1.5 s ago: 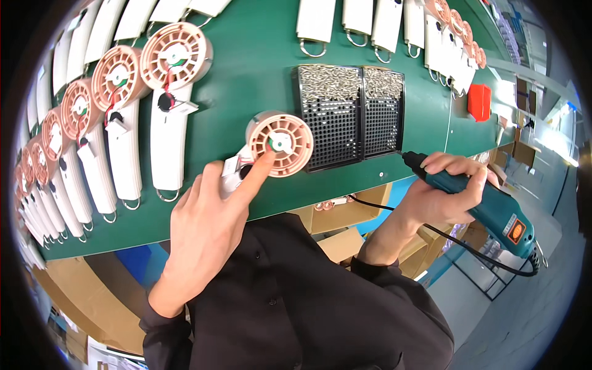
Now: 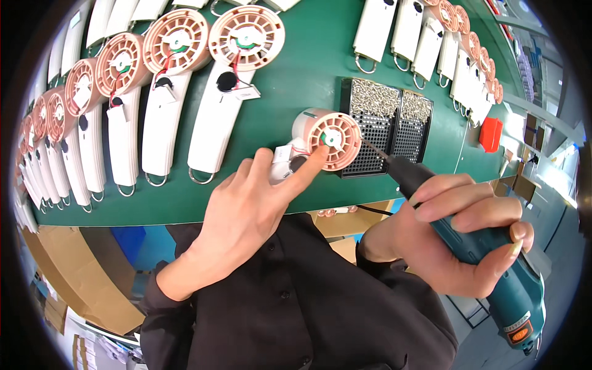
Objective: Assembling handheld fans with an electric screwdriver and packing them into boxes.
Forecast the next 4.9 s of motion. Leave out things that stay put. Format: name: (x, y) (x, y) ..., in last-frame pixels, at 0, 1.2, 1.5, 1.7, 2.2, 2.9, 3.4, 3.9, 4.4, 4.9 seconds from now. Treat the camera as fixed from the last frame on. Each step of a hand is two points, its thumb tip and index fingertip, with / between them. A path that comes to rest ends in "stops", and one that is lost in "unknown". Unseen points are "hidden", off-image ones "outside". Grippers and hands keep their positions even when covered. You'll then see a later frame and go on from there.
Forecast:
teal electric screwdriver: (481, 254) (495, 289) (514, 276) (493, 210) hidden hidden hidden (477, 205) (497, 177) (478, 169)
pink handheld fan: (305, 153) (300, 160) (288, 165) (281, 159) (153, 155) hidden hidden hidden hidden hidden
left hand: (270, 189)/(320, 151) (279, 188)/(283, 135) (270, 190)/(252, 147) (263, 190)/(249, 156) (189, 192)/(135, 143) unknown
right hand: (512, 268)/(524, 221) (405, 165)/(448, 165) (493, 201)/(496, 201) (481, 178)/(481, 179) (478, 168)/(474, 172) (472, 184)/(463, 187) (477, 186)/(472, 196) (475, 180)/(467, 177) (477, 155)/(467, 160) (474, 151)/(467, 156)

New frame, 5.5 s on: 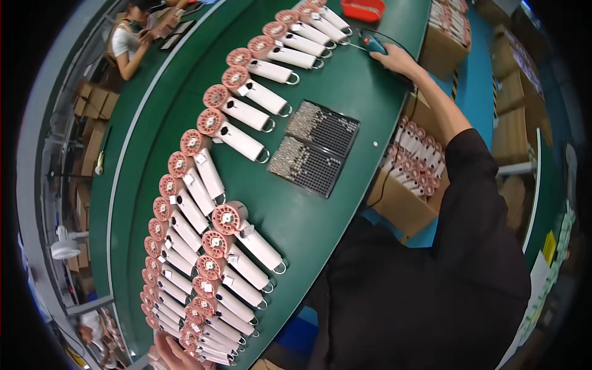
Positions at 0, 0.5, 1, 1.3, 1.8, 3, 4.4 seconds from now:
teal electric screwdriver: (375, 46) (380, 84) (375, 59) (345, 73) stops
cardboard box of fans: (412, 171) (412, 171) (412, 171) (412, 171) (412, 171) (404, 155) (410, 154)
left hand: (168, 340)/(158, 334) (208, 331)/(194, 321) (272, 313)/(262, 302) (310, 288)/(305, 277) (351, 285)/(353, 274) (296, 258)/(292, 257) (321, 239)/(318, 236)
right hand: (373, 55)/(382, 53) (377, 91)/(385, 78) (369, 43)/(396, 53) (364, 72)/(370, 79) (370, 93)/(377, 97) (329, 141)/(326, 144) (389, 185)/(390, 178)

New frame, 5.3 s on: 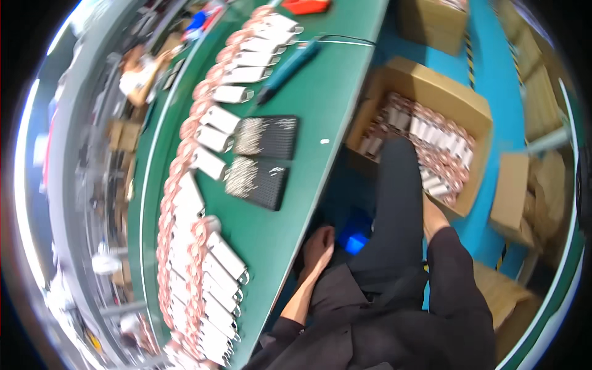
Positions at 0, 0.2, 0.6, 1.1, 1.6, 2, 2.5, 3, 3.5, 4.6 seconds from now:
cardboard box of fans: (426, 139) (429, 136) (442, 147) (425, 148) stops
pair of pink handheld fans: (220, 259) (220, 259) (220, 259) (220, 259) (220, 259) (218, 246) (217, 242) (226, 244) (232, 241) (257, 250)
pair of pink handheld fans: (213, 309) (213, 309) (213, 309) (212, 303) (213, 313) (214, 310) (213, 304) (214, 307) (215, 300) (177, 315)
left hand: (332, 233)/(329, 229) (342, 246)/(343, 241) (257, 301)/(247, 300) (228, 299)/(213, 306) (228, 307)/(212, 309) (228, 309)/(215, 311) (225, 306)/(214, 309) (222, 303)/(209, 305) (231, 302)/(216, 303) (198, 309)/(174, 311)
right hand: (397, 188)/(397, 188) (400, 192)/(399, 191) (407, 157)/(406, 155) (291, 211)/(284, 203) (221, 274)/(220, 250) (225, 272)/(223, 252) (223, 265)/(224, 247) (234, 264)/(234, 246) (242, 265)/(244, 246) (275, 281)/(279, 258)

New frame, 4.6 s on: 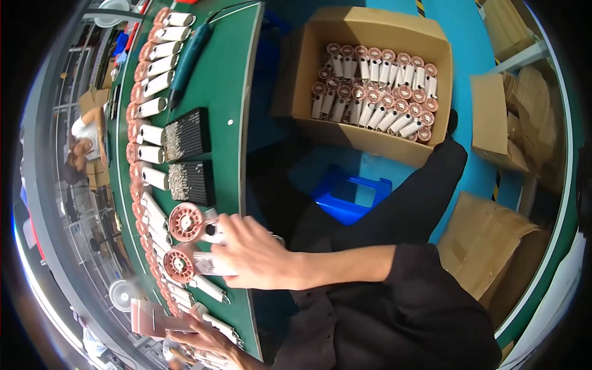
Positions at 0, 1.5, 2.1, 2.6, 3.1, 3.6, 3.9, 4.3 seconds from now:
pair of pink handheld fans: (208, 245) (448, 70) (444, 69) (439, 65) (437, 65) (431, 67) (418, 72) (406, 89)
pair of pink handheld fans: (171, 322) (374, 72) (386, 74) (390, 67) (383, 72) (377, 72) (385, 68) (400, 61)
left hand: (182, 312)/(169, 319) (364, 75)/(379, 81) (378, 66)/(381, 80) (386, 65)/(398, 69) (380, 73)/(388, 83) (372, 69)/(387, 66) (376, 70)/(374, 64) (389, 87)/(400, 73)
right hand: (233, 270)/(228, 248) (441, 72)/(452, 71) (440, 67)/(447, 74) (434, 64)/(442, 73) (434, 61)/(438, 72) (427, 67)/(436, 75) (416, 74)/(425, 78) (405, 99)/(411, 90)

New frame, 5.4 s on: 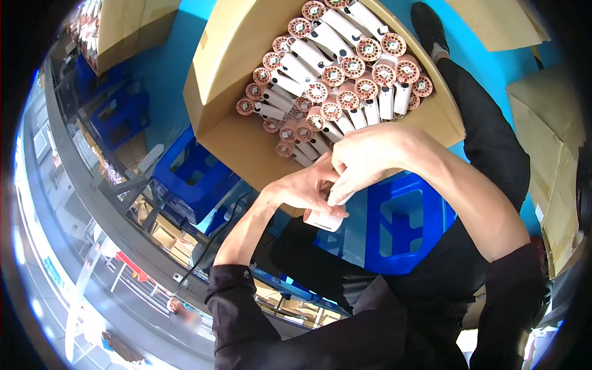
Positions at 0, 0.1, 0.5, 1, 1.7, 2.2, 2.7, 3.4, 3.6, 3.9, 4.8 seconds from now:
pair of pink handheld fans: (326, 199) (328, 196) (306, 171) (274, 98) (278, 89) (281, 89) (271, 101) stops
left hand: (340, 219)/(348, 196) (335, 218)/(343, 195) (301, 185)/(314, 158) (287, 95)/(285, 102) (298, 86)/(285, 93) (294, 88)/(283, 93) (275, 113)/(274, 116) (343, 326)/(327, 320) (324, 353)/(319, 355) (360, 351)/(365, 357) (356, 365)/(355, 363)
right hand: (340, 198)/(366, 178) (333, 194)/(359, 175) (332, 106)/(342, 95) (343, 117)/(341, 102) (345, 120)/(342, 109) (349, 130)/(340, 114) (338, 135)/(336, 118) (363, 133)/(366, 119) (369, 134)/(369, 121) (365, 141)/(369, 124) (365, 147)/(367, 131)

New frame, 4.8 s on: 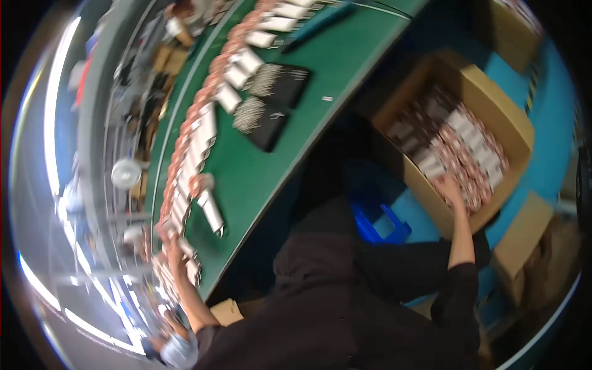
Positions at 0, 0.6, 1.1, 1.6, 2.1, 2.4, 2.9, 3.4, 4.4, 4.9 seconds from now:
pair of pink handheld fans: (176, 242) (473, 94) (447, 96) (431, 96) (437, 102) (436, 99) (437, 99) (430, 97) (440, 99) (445, 102)
left hand: (177, 235)/(173, 232) (417, 93)/(437, 67) (434, 89)/(437, 90) (420, 95)/(423, 96) (424, 99)/(429, 103) (421, 96)/(430, 99) (434, 93)/(433, 79) (423, 95)/(419, 78) (437, 115)/(432, 102) (448, 127)/(443, 121)
right hand: (432, 179)/(437, 180) (440, 169)/(446, 167) (455, 167)/(460, 164) (457, 172)/(461, 169) (450, 171)/(455, 168) (449, 169)/(453, 166) (449, 167)/(452, 164) (448, 167)/(450, 165) (446, 165)/(450, 163) (441, 176)/(446, 170)

